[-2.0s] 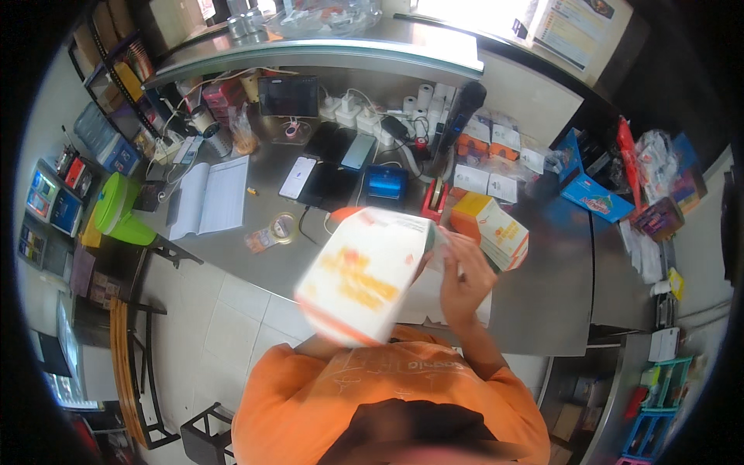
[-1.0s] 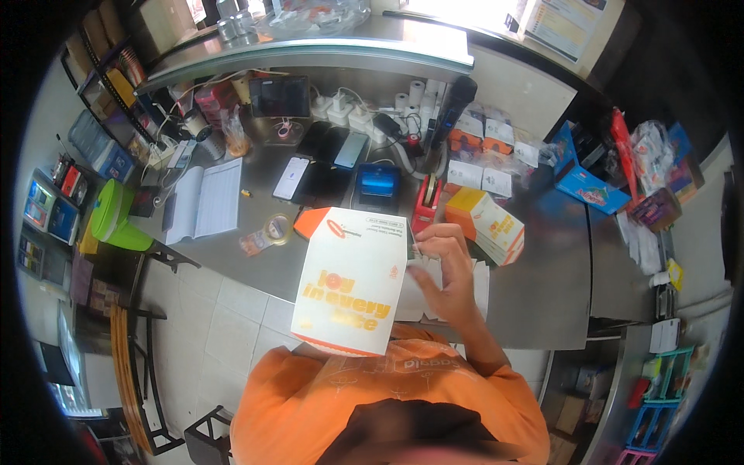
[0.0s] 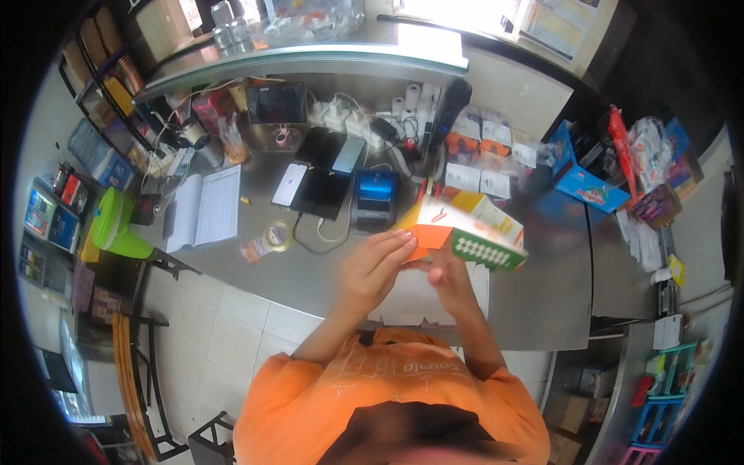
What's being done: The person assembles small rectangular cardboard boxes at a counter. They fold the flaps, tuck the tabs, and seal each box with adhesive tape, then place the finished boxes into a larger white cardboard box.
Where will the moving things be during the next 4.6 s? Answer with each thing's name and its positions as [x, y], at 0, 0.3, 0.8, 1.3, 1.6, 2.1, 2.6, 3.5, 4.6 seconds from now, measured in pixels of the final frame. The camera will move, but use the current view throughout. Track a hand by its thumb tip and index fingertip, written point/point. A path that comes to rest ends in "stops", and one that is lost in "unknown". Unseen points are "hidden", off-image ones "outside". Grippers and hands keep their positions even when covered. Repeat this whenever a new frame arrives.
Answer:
printed 'joy in every bite' cardboard box (first): [456, 236] [470, 248] [479, 268] [477, 280] [480, 277] [447, 290] [426, 244] [428, 274] [408, 267]
left hand: [398, 251]/[410, 238] [395, 248]/[397, 237] [405, 256]/[411, 248] [402, 251]/[405, 245] [420, 262]/[415, 241] [412, 264]/[406, 250] [367, 235]/[373, 222] [403, 250]/[401, 243] [368, 238]/[361, 234]
right hand: [417, 269]/[415, 241] [435, 246]/[448, 225] [436, 267]/[438, 242] [444, 286]/[446, 260] [444, 286]/[446, 260] [437, 275]/[437, 254] [501, 223]/[483, 212] [423, 264]/[427, 254] [434, 281]/[438, 277]

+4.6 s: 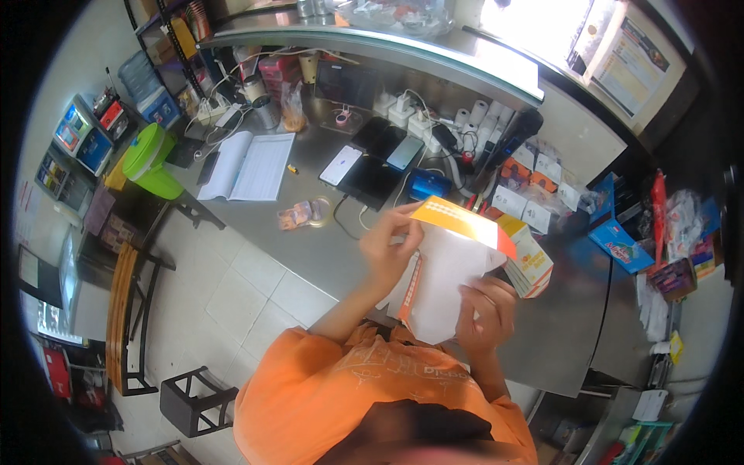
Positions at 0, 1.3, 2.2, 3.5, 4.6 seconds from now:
printed 'joy in every bite' cardboard box (first): [453, 265] [439, 292] [488, 235] [546, 235] [520, 250]
nested stack of folded printed boxes: [523, 256] [523, 256] [523, 256] [536, 243] [518, 253]
left hand: [422, 228]/[417, 223] [455, 265]/[462, 231] [435, 265]/[439, 246] [516, 236]/[514, 212] [466, 262]/[477, 253]
right hand: [473, 285]/[481, 281] [466, 271]/[470, 264] [460, 289]/[461, 261] [537, 273]/[545, 265] [510, 302]/[530, 281]

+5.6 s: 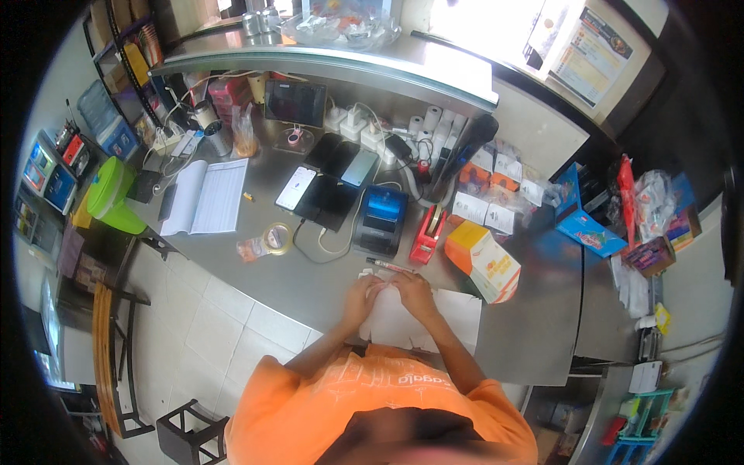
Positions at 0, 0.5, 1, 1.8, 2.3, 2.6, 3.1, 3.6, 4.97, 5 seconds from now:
printed 'joy in every bite' cardboard box (second): [418, 316] [418, 302] [419, 300] [462, 306] [429, 295] [442, 265] [435, 275] [466, 280] [372, 254] [373, 253]
left hand: [382, 288]/[379, 276] [411, 289]/[418, 278] [419, 284]/[413, 263] [428, 282]/[422, 254] [427, 278]/[425, 260] [416, 256]/[407, 235] [429, 285]/[433, 271] [431, 287]/[433, 275] [323, 214]/[338, 228] [318, 211]/[332, 223]
right hand: [397, 285]/[395, 282] [434, 266]/[436, 260] [435, 272]/[434, 265] [432, 283]/[433, 280] [440, 276]/[437, 268] [486, 264]/[491, 251] [468, 266]/[471, 262] [446, 283]/[454, 271] [420, 279]/[433, 264] [418, 279]/[427, 261]

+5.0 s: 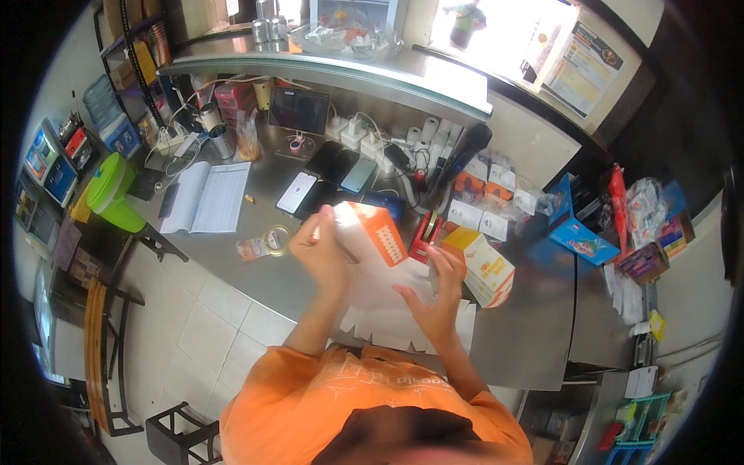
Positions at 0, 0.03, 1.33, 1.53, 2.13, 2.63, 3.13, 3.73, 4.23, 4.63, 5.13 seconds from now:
printed 'joy in every bite' cardboard box (second): [372, 250] [372, 250] [360, 276] [366, 292] [387, 296] [442, 275] [455, 268] [477, 282] [443, 306] [409, 290] [406, 235]
left hand: [328, 210]/[341, 224] [322, 207]/[335, 219] [409, 280]/[408, 263] [409, 282]/[408, 262] [409, 286]/[409, 263] [385, 246]/[386, 225] [398, 261]/[404, 254] [413, 272]/[418, 262] [410, 272]/[404, 266] [374, 258]/[365, 257] [415, 283]/[430, 270]
right hand: [417, 275]/[430, 260] [415, 275]/[424, 257] [436, 270]/[438, 269] [432, 275]/[436, 272] [421, 273]/[438, 245] [443, 272]/[444, 253] [441, 259]/[450, 248] [432, 269]/[435, 252] [422, 300]/[419, 284] [490, 247]/[464, 240] [443, 262]/[443, 264]

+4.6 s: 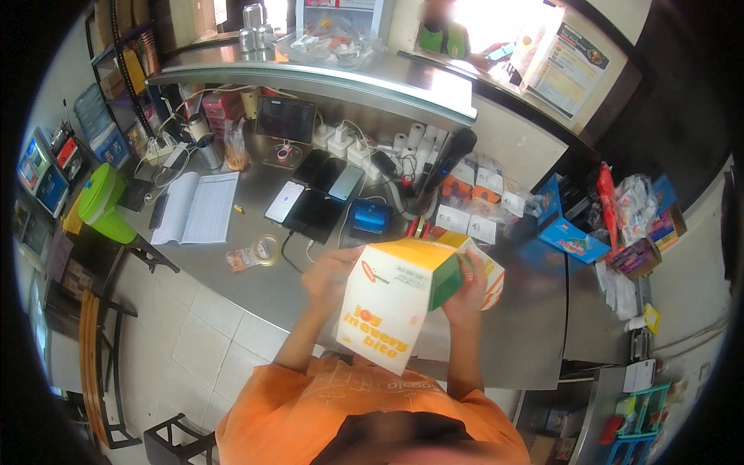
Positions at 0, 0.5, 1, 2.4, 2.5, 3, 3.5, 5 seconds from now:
printed 'joy in every bite' cardboard box (second): [398, 296] [393, 242] [451, 279] [443, 264] [441, 262] [446, 272] [445, 273] [393, 237]
left hand: [362, 265]/[352, 265] [403, 289]/[417, 276] [408, 269]/[414, 261] [422, 250]/[430, 234] [423, 249]/[428, 232] [436, 264]/[440, 246] [438, 257]/[436, 248] [364, 221]/[371, 206]
right hand: [478, 251]/[451, 245] [431, 267]/[431, 269] [427, 276]/[429, 271] [433, 265]/[429, 254] [433, 266]/[428, 256] [435, 266]/[429, 259] [436, 274]/[430, 267] [475, 220]/[463, 210]

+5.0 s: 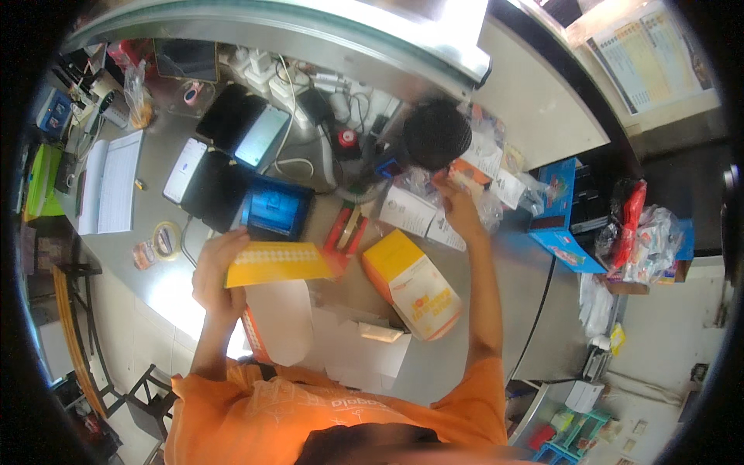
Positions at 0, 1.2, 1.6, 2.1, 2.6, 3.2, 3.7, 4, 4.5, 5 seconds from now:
printed 'joy in every bite' cardboard box (second): [279, 291] [240, 322] [230, 314] [289, 401] [266, 432] [259, 433] [277, 386] [283, 340] [247, 367] [276, 355]
bagged orange food box with receipt: [410, 202] [544, 3] outside outside outside outside hidden hidden hidden hidden
left hand: [236, 259]/[242, 238] [198, 281]/[199, 265] [171, 256]/[179, 237] [223, 346]/[221, 344] [218, 394]/[215, 398] [221, 397]/[216, 406] [220, 385]/[232, 386] [224, 376]/[222, 366] [215, 359]/[223, 349] [272, 336]/[282, 325]
right hand: [448, 201]/[433, 183] [614, 7]/[603, 1] outside [286, 346]/[257, 329] [249, 390]/[235, 385] [237, 399]/[234, 394] [320, 329]/[321, 308] [303, 320]/[311, 294] [268, 368]/[261, 351] [317, 369]/[314, 354]

